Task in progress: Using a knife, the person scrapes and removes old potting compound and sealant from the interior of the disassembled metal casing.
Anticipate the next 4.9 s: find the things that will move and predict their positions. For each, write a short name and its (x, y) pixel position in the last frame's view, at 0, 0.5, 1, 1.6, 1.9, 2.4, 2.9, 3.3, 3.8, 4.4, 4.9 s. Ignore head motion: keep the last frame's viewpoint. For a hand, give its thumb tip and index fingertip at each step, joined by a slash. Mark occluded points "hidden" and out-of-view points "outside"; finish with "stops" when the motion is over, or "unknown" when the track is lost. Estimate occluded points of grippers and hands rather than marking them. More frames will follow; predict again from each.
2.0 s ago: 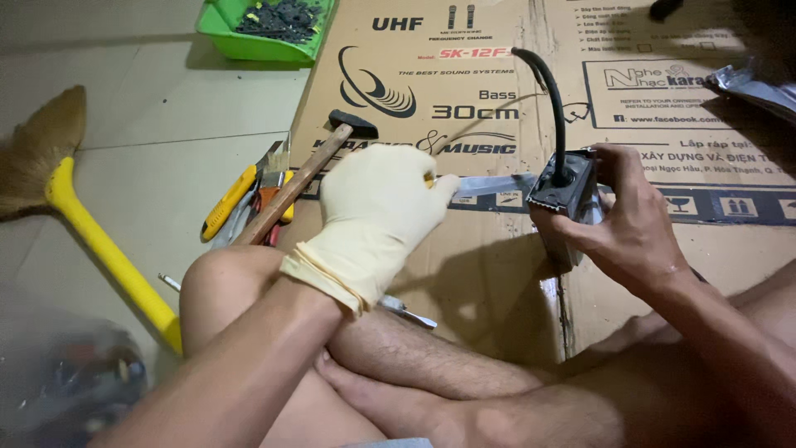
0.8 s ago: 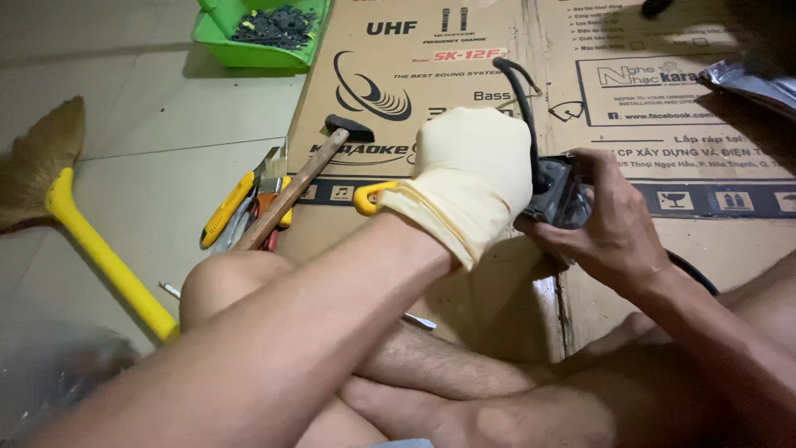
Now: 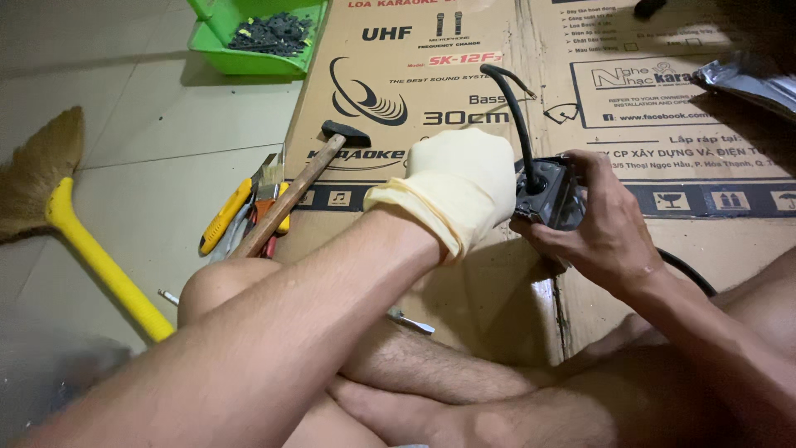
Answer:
grey metal casing with black cables: (550, 202) (546, 205) (542, 206) (538, 208) (536, 203) (537, 204) (529, 210) (545, 202) (550, 203) (553, 205) (539, 199)
yellow-handled knife: hidden hidden hidden hidden (477, 191) (481, 215) (409, 208) (489, 213) (443, 260) (448, 249) (435, 262)
left hand: (495, 194)/(497, 183) (497, 180)/(500, 174) (477, 218)/(487, 204) (462, 222)/(461, 234) (444, 215)/(451, 215) (447, 223)/(447, 254) (461, 216)/(453, 255) (489, 209)/(483, 244) (496, 213)/(494, 249) (506, 208)/(500, 239) (488, 209)/(489, 228)
right hand: (525, 235)/(569, 162) (523, 235)/(565, 164) (518, 246)/(560, 170) (517, 247)/(555, 170) (515, 238)/(555, 165) (514, 240)/(560, 166) (510, 252)/(552, 176) (518, 228)/(577, 163) (520, 226)/(579, 163) (524, 225)/(580, 162) (521, 233)/(558, 160)

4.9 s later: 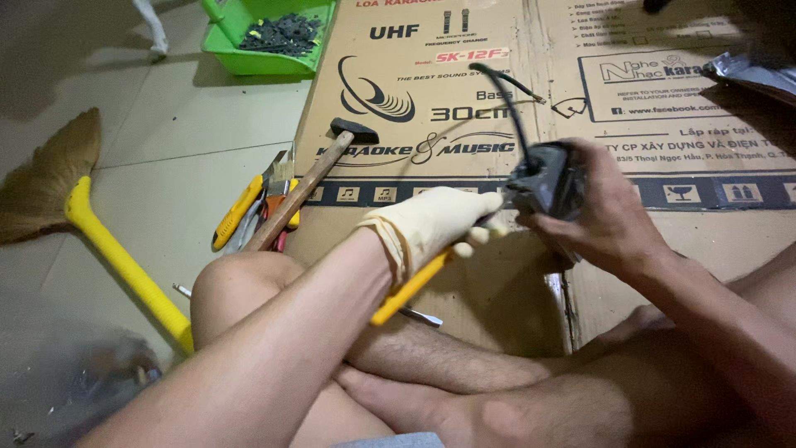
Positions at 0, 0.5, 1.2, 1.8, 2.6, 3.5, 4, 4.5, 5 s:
grey metal casing with black cables: (550, 193) (529, 235) (519, 236) (511, 213) (518, 231) (501, 242) (499, 245) (486, 254) (489, 257)
yellow-handled knife: (445, 256) (413, 267) (459, 251) (449, 240) (434, 225) (481, 216) (504, 212) (484, 212) (463, 195)
left hand: (498, 204)/(499, 222) (445, 240)/(447, 247) (476, 233)/(475, 247) (450, 223)/(451, 240) (469, 220)/(465, 226) (488, 218)/(483, 226) (488, 217)/(483, 225) (489, 211)/(477, 228) (493, 213)/(489, 219)
right hand: (532, 227)/(569, 154) (503, 243)/(535, 204) (499, 217)/(534, 229) (533, 218)/(540, 231) (535, 225)/(583, 231) (522, 240)/(539, 224) stops

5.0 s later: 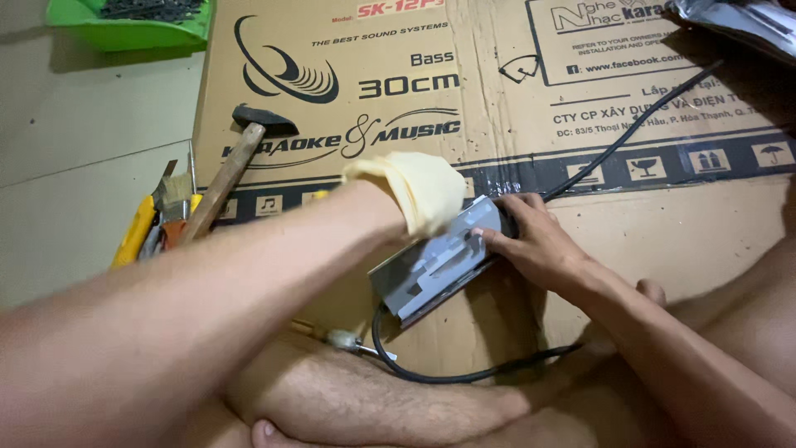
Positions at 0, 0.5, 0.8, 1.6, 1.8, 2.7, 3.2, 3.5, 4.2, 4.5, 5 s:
yellow-handled knife: (398, 199) (433, 210) (415, 197) (413, 229) (411, 229) (377, 253) (354, 278) (357, 271) (364, 244) (360, 238) (353, 230)
left hand: (436, 219)/(432, 224) (426, 229)/(421, 237) (414, 202)/(413, 217) (413, 230)/(411, 244) (413, 229)/(410, 245) (395, 250)/(396, 258) (408, 270)/(386, 262) (401, 304)/(369, 292) (395, 295)/(377, 268) (400, 295)/(386, 258) (398, 283)/(386, 258)
right hand: (475, 238)/(488, 212) (480, 238)/(492, 208) (469, 226)/(483, 210) (469, 203)/(471, 204) (466, 198)/(473, 206) (466, 195)/(468, 199) (470, 243)/(489, 217) (473, 260)/(486, 201) (490, 227)/(489, 191) (498, 214)/(496, 208) (495, 220)/(492, 193)

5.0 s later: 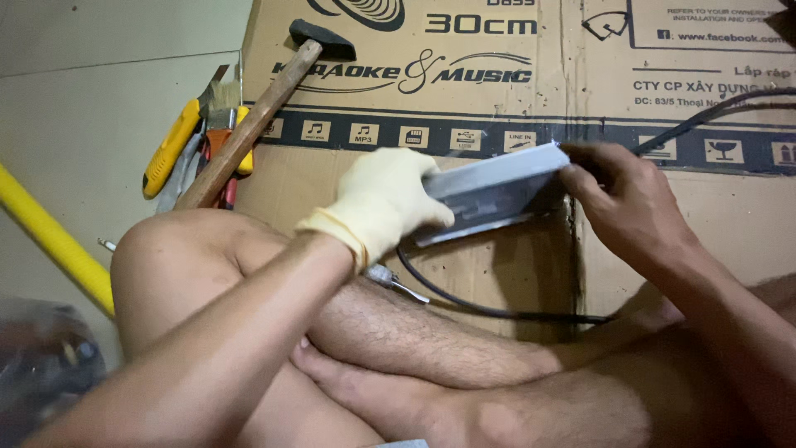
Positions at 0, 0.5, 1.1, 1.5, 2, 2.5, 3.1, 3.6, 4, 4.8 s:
grey metal casing with black cables: (490, 193) (477, 175) (477, 175) (467, 188) stops
yellow-handled knife: (409, 165) (403, 156) (406, 158) (410, 180) (412, 160) (378, 186) (382, 194) (442, 166) (420, 166) (426, 170)
left hand: (450, 226)/(437, 201) (435, 192)/(416, 184) (434, 194)/(417, 184) (441, 210)/(429, 199) (415, 169)/(401, 175) (406, 181)/(400, 183) (413, 189)/(415, 189) (430, 176)/(427, 180) (421, 176)/(412, 196) (432, 183)/(406, 202)
right hand: (567, 174)/(564, 148) (535, 206)/(532, 181) (522, 206)/(526, 186) (482, 178)/(498, 141) (484, 186)/(489, 155) (480, 198)/(479, 167) stops

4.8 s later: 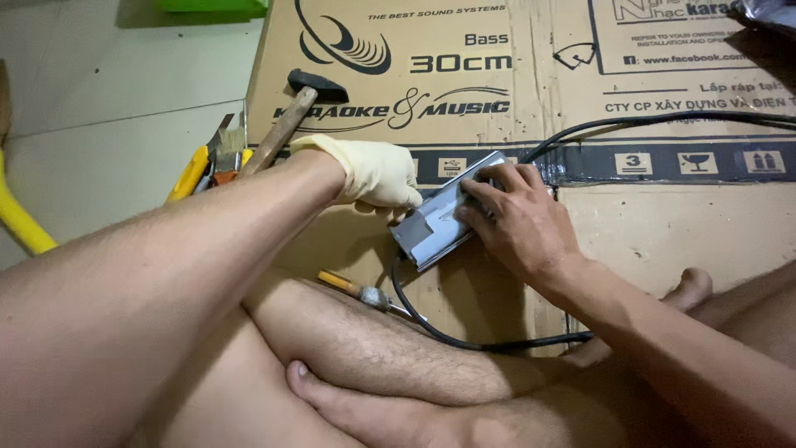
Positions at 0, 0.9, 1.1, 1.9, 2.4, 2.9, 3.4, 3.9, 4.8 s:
yellow-handled knife: (413, 195) (404, 200) (391, 202) (387, 215) (390, 216) (368, 211) (339, 225) (365, 222) (347, 234)
left hand: (419, 207)/(397, 226) (400, 209)/(393, 221) (395, 213)/(385, 226) (358, 241)/(365, 240) (364, 248)/(370, 244) (354, 227)/(350, 231) (386, 217)/(377, 225) (395, 220)/(391, 224) (390, 222)/(381, 231)

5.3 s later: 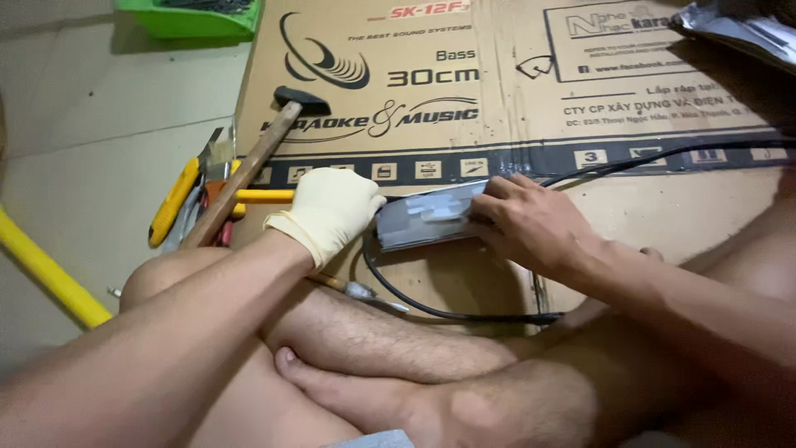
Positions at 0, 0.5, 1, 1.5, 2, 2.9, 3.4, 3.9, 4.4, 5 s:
grey metal casing with black cables: (439, 215) (443, 217) (449, 219) (447, 215) (455, 209) (499, 204) stops
yellow-handled knife: (326, 198) (326, 206) (295, 186) (368, 199) (371, 203) (403, 189) (427, 178) (431, 177) (456, 166) (440, 151)
left hand: (378, 199)/(367, 210) (374, 206)/(366, 217) (355, 183)/(344, 195) (421, 191)/(410, 201) (424, 194)/(410, 206) (452, 176)/(435, 193) (465, 181)/(459, 182) (465, 178)/(463, 185) (493, 176)/(489, 181) (493, 169)/(488, 179)
right hand: (473, 234)/(480, 224) (484, 210)/(492, 197) (532, 247)/(546, 254) (498, 197)/(511, 205) (497, 241)/(513, 185) (546, 193)/(563, 211) (537, 193)/(560, 215) (537, 190)/(562, 227) (535, 191)/(566, 219) (535, 193)/(563, 228)

